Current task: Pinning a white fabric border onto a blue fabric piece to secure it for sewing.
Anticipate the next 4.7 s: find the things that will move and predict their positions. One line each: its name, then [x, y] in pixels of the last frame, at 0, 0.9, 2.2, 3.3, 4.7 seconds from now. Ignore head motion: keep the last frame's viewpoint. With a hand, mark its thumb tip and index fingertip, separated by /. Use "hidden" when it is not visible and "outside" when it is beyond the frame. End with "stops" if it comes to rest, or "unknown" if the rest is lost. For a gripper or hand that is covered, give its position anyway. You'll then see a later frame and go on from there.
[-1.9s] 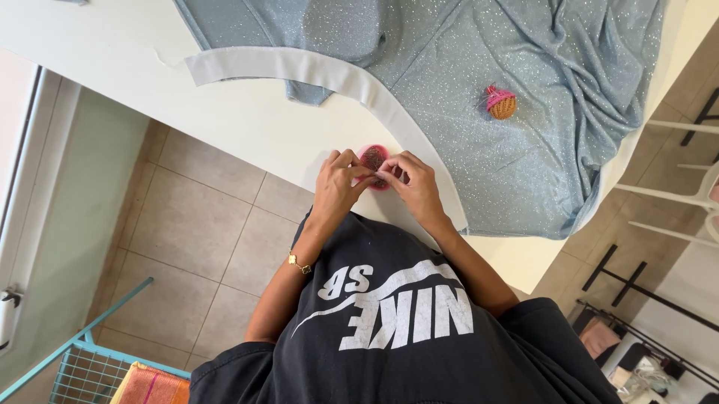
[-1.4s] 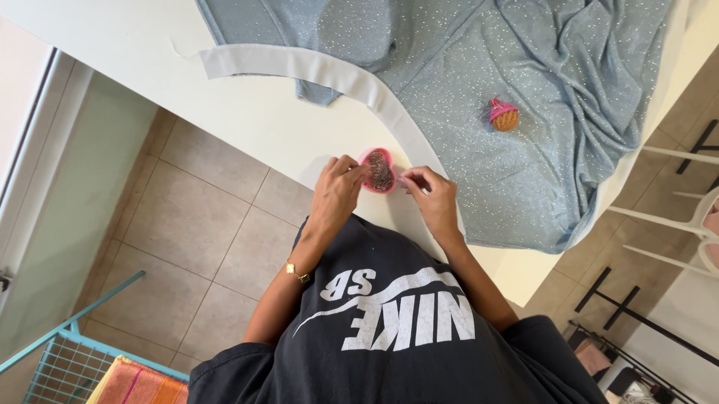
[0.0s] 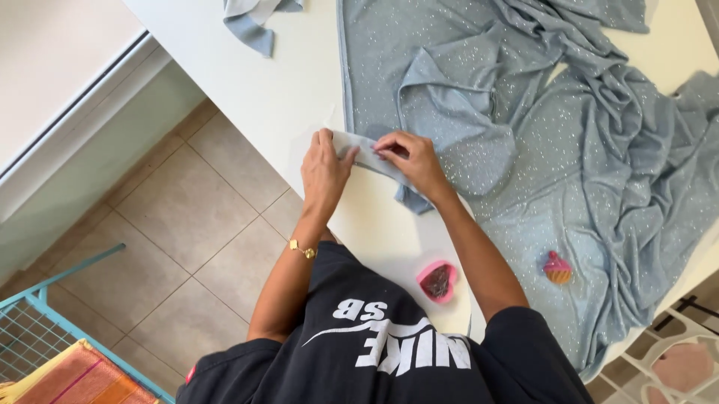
white curved fabric strip: [402, 174] [452, 249] [490, 258] [476, 266] [486, 285]
sparkly blue fabric: [567, 185] [567, 185] [567, 185] [567, 185] [597, 321]
left hand: [356, 151]/[333, 141] [481, 368]/[478, 340] [489, 358]/[490, 339] [491, 342]/[487, 329] [493, 357]/[486, 347]
right hand: [378, 151]/[375, 149] [552, 356]/[550, 354] [510, 355]/[517, 358] [506, 361]/[510, 360] [508, 363]/[509, 364]

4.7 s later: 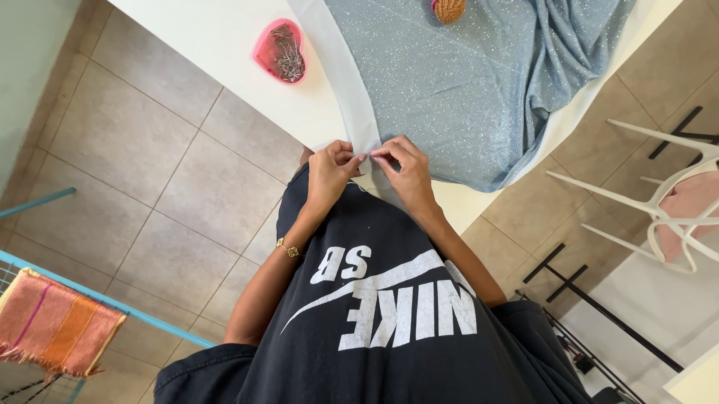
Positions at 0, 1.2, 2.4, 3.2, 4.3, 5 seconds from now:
left hand: [364, 159]/[357, 152] [359, 157]/[361, 158] [367, 150]/[357, 139] [366, 148]/[357, 137] [364, 141]/[347, 120] [365, 144]/[363, 125]
right hand: [374, 155]/[371, 153] [380, 158]/[379, 155] [361, 100]/[377, 73] [358, 101]/[370, 71] stops

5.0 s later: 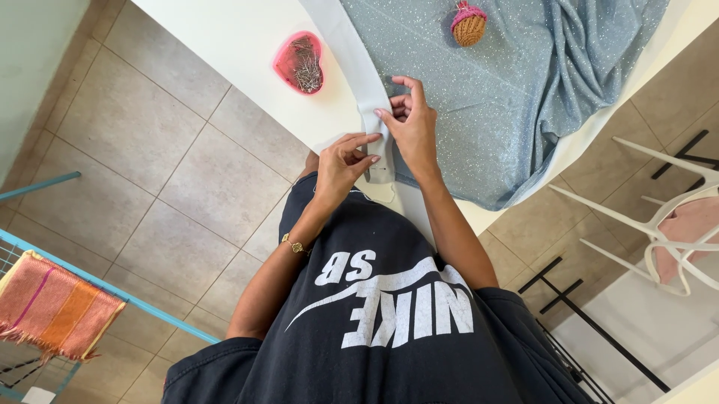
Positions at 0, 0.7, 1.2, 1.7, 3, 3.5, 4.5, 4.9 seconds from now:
white curved fabric strip: [358, 65] [325, 14] outside outside [350, 54] stops
sparkly blue fabric: [492, 86] [491, 67] [493, 49] [496, 48] [488, 82] stops
right hand: [375, 111]/[392, 83] [321, 79]/[323, 73] [300, 73]/[296, 55] [299, 62]/[293, 61] [385, 149]/[389, 148] [389, 148]/[393, 144] stops

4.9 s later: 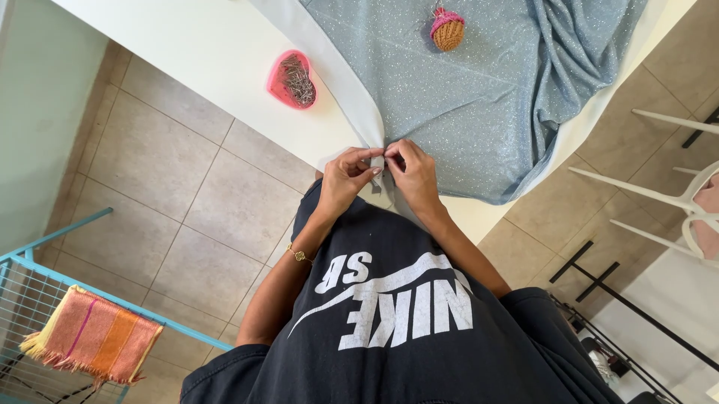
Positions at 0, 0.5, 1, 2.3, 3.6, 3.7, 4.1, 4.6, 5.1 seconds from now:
white curved fabric strip: [336, 70] [332, 63] [338, 59] [330, 53] [279, 5] [280, 7] [298, 20] [309, 33] [309, 32]
sparkly blue fabric: [474, 81] [476, 76] [473, 74] [474, 67] [456, 3] [459, 6] [475, 37] [478, 58] [475, 60]
metal sewing pin: hidden hidden hidden hidden hidden hidden [361, 83] [387, 98] [412, 112]
left hand: [380, 170]/[380, 150] [372, 171]/[371, 140] [370, 159]/[353, 134] [369, 130]/[369, 118] [363, 135]/[359, 134] [369, 137]/[366, 135] [371, 136]/[369, 118] [368, 134]/[366, 116] [367, 134]/[363, 116]
right hand: [387, 155]/[389, 154] [357, 122]/[371, 92] [361, 100]/[369, 93] [366, 88]/[369, 49] [286, 83]/[281, 77] [282, 82]/[278, 79] [370, 85]/[375, 78] [417, 110]/[408, 93] [423, 113]/[414, 103]

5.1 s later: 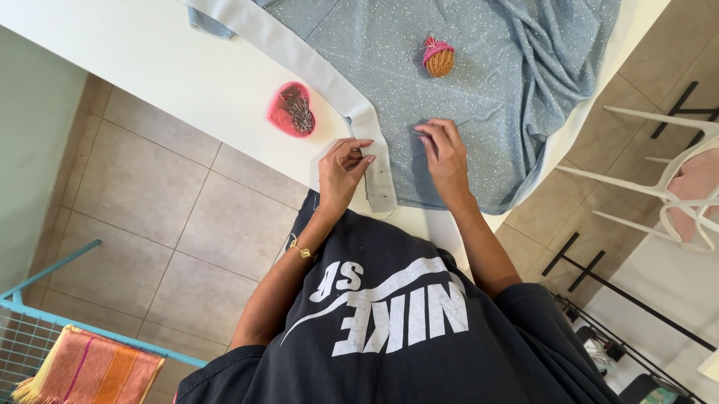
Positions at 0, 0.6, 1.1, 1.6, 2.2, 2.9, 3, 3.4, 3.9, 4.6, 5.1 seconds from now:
white curved fabric strip: [311, 65] [315, 68] [317, 70] [317, 71] [317, 70] [316, 71] [317, 70] [316, 69] [316, 69] [317, 70] [294, 53]
sparkly blue fabric: [472, 83] [473, 85] [472, 86] [471, 87] [471, 87] [471, 88] [471, 87] [471, 86] [471, 87] [477, 79] [465, 59]
metal sewing pin: [416, 134] [385, 151] [379, 153] [375, 153] [377, 153] [377, 154] [377, 153] [378, 153] [380, 154] [383, 152] hidden
right hand: [426, 134]/[417, 126] [387, 153]/[387, 147] [389, 153]/[384, 152] [386, 155]/[381, 157] [390, 157]/[384, 157] [385, 153]/[380, 154] [384, 153]/[381, 152] [386, 155]/[383, 154] [387, 154]/[383, 149] [388, 157]/[385, 144] [294, 130]/[295, 114]

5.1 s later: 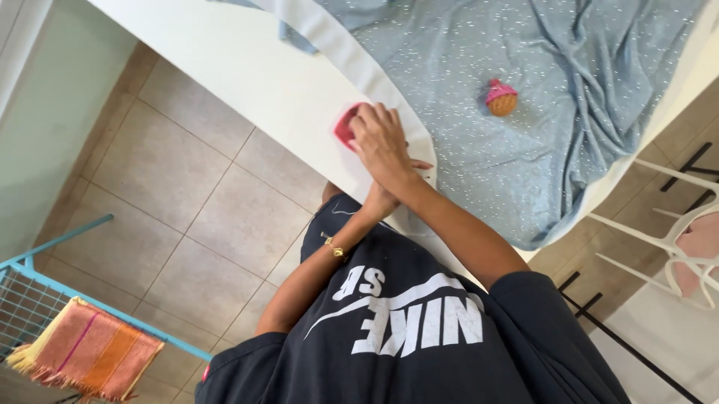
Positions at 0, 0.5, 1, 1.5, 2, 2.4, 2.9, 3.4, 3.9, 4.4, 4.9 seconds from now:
white curved fabric strip: [365, 73] [364, 72] [361, 67] [372, 81] stops
sparkly blue fabric: [528, 103] [526, 98] [528, 102] [530, 118] stops
metal sewing pin: hidden hidden [376, 124] [431, 161] stops
left hand: [418, 170]/[418, 157] [415, 170]/[414, 160] [417, 176]/[415, 168] [418, 162]/[422, 150] [419, 165]/[421, 147] stops
right hand: [351, 143]/[357, 130] [346, 135]/[352, 132] [383, 119]/[388, 113] [437, 161]/[442, 155] [429, 160]/[432, 159] [436, 161]/[440, 161] [433, 162]/[438, 163] [430, 159]/[433, 159] stops

